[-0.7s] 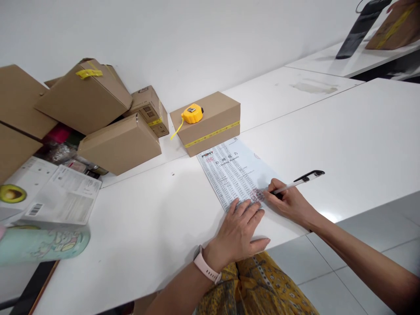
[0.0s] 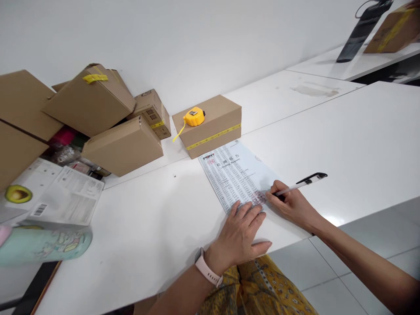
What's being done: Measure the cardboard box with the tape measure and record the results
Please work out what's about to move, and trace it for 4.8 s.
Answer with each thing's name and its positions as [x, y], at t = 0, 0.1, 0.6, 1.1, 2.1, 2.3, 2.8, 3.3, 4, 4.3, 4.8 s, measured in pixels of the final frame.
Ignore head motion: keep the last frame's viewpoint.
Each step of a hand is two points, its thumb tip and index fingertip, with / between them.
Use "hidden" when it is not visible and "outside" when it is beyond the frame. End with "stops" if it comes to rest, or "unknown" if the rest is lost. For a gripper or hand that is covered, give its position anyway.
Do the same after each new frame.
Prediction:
black and white pen: [295, 186] [295, 186] [294, 185] [294, 184] [295, 184] [296, 184] [296, 184] [305, 196] [259, 193] stops
cardboard box with yellow tape stripe: [211, 128] [211, 128] [211, 128] [211, 128] [211, 128] [211, 128] [211, 128] [211, 128] [211, 128] [211, 128] [225, 147]
right hand: [266, 193]/[274, 200] [265, 194]/[274, 200] [265, 194]/[273, 200] [267, 193]/[275, 199] [267, 194]/[276, 199] [267, 193]/[276, 199] [268, 193]/[276, 199] [273, 184]/[271, 184] [270, 168]/[264, 162] [250, 108]/[241, 114] [264, 130]/[252, 126]

